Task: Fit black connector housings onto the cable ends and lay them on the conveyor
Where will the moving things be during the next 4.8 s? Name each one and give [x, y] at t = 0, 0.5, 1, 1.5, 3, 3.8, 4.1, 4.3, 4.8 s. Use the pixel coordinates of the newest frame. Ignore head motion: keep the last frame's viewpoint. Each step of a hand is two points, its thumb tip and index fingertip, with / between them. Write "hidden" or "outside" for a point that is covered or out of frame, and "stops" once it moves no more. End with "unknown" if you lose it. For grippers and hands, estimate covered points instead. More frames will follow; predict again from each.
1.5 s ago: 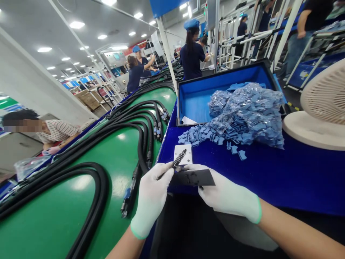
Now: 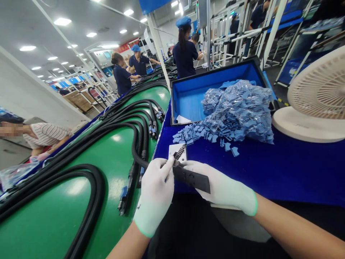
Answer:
black corrugated hose with connector: [135, 140] [136, 140] [139, 140] [143, 141] [143, 144] [106, 111] [107, 106] [107, 113] [109, 113]
yellow and black handled pliers: hidden hidden hidden [188, 167] [217, 168] stops
small blue plastic clip: hidden hidden hidden hidden hidden hidden hidden [229, 142] [184, 150]
left hand: [169, 166]/[175, 157] [171, 165]/[176, 156] [181, 154]/[185, 147] [184, 158]/[186, 148] [196, 177]/[191, 145] [160, 133]/[159, 131] [165, 129]/[162, 126] [166, 131]/[164, 129] [169, 134]/[166, 131]
right hand: [194, 181]/[177, 177] [194, 182]/[186, 182] [192, 185]/[192, 179] [193, 182]/[193, 177] [202, 187]/[199, 170] [234, 149]/[235, 146] [239, 145]/[239, 141] [228, 142]/[228, 139] [185, 153]/[183, 154]

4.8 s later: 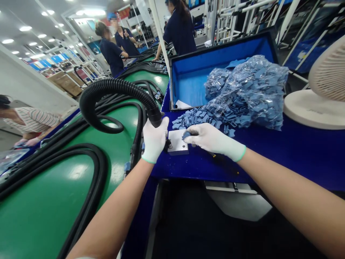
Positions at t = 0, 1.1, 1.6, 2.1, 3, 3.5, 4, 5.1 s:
black corrugated hose with connector: [94, 91] [88, 154] [139, 110] stops
black corrugated hose with connector: [102, 158] [102, 158] [102, 158] [84, 163] [24, 178] hidden [87, 148] [97, 131]
yellow and black handled pliers: [221, 160] [221, 160] [221, 160] [221, 160] [221, 160] [221, 160] [221, 160] [186, 160]
small blue plastic clip: [187, 136] outside [110, 208] stops
left hand: [169, 118]/[165, 115] [87, 231]/[108, 210] [115, 175]/[113, 169] unknown
right hand: [187, 139]/[185, 140] [171, 143]/[172, 144] [172, 142]/[172, 143] [173, 144]/[171, 144] [161, 163]/[159, 160] [154, 195]/[142, 177] [193, 196]/[194, 194] unknown

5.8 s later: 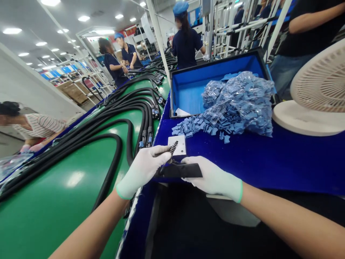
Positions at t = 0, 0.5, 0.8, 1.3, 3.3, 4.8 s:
black corrugated hose with connector: [130, 131] [134, 127] [136, 129] [137, 134] hidden [138, 120]
yellow and black handled pliers: [184, 160] [191, 158] [216, 162] stops
left hand: [172, 153]/[173, 148] [174, 149]/[177, 147] [177, 156]/[179, 145] [184, 170]/[189, 165] unknown
right hand: [187, 177]/[187, 175] [205, 172]/[197, 169] [196, 181]/[182, 169] [188, 174]/[186, 142] [195, 143]/[191, 142] [173, 146]/[173, 145]

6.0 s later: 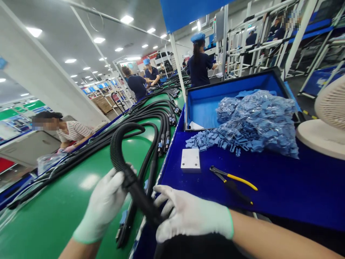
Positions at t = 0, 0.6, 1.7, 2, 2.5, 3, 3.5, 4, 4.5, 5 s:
black corrugated hose with connector: [117, 138] [148, 138] [145, 144] [146, 144] [147, 142] [149, 142] [153, 141] [153, 143] [150, 145] [134, 159]
yellow and black handled pliers: [229, 181] [229, 181] [192, 173] [192, 174] [204, 173] [219, 173] [236, 172] stops
left hand: [124, 171]/[131, 170] [188, 203]/[193, 202] [181, 170]/[186, 165] [181, 171]/[185, 166] [189, 162]/[189, 156] [190, 160]/[191, 155] [194, 167]/[196, 158] [201, 179]/[207, 172] [201, 187]/[199, 158] [167, 172]/[169, 165]
right hand: [160, 246]/[151, 190] [215, 218]/[222, 218] [206, 186]/[186, 171] [205, 188]/[189, 181] [206, 187]/[203, 185] [205, 183]/[202, 184] [211, 190]/[204, 174] [205, 188]/[201, 167] [208, 196]/[206, 179] [200, 197]/[202, 186]

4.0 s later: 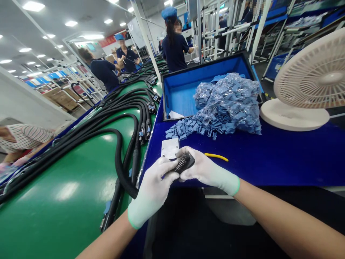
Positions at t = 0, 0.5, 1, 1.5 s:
black corrugated hose with connector: [119, 142] [117, 145] [96, 165] hidden
left hand: [178, 171]/[184, 163] [180, 179]/[176, 150] [141, 171]/[145, 163] unknown
right hand: [182, 179]/[178, 159] [185, 187]/[183, 171] [178, 189]/[180, 178] [216, 141]/[214, 139]

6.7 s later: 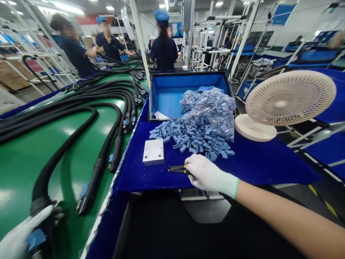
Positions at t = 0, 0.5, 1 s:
small blue plastic clip: hidden outside [82, 198]

